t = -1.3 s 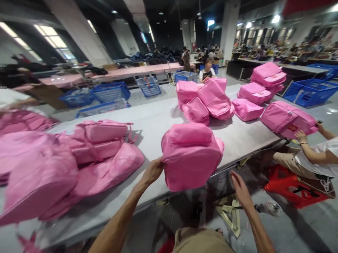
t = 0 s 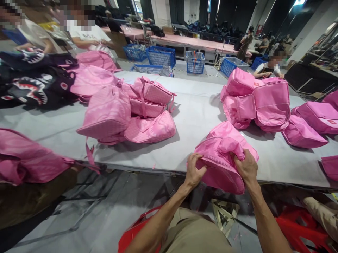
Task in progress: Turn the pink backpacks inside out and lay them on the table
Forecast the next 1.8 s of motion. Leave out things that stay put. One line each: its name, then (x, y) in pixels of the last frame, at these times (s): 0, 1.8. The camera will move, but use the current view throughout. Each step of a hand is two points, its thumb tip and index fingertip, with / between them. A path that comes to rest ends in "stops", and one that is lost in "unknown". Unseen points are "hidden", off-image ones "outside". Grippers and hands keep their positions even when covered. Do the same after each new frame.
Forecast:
plain pink inside-out backpack: (224, 157) (244, 216)
left hand: (205, 165)/(203, 158) (220, 233)/(229, 247)
right hand: (233, 152)/(239, 155) outside/(287, 247)

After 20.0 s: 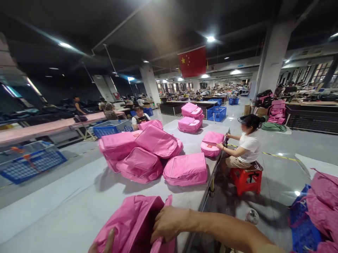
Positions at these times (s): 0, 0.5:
plain pink inside-out backpack: (135, 226) (148, 231)
right hand: (157, 245)/(150, 247) outside

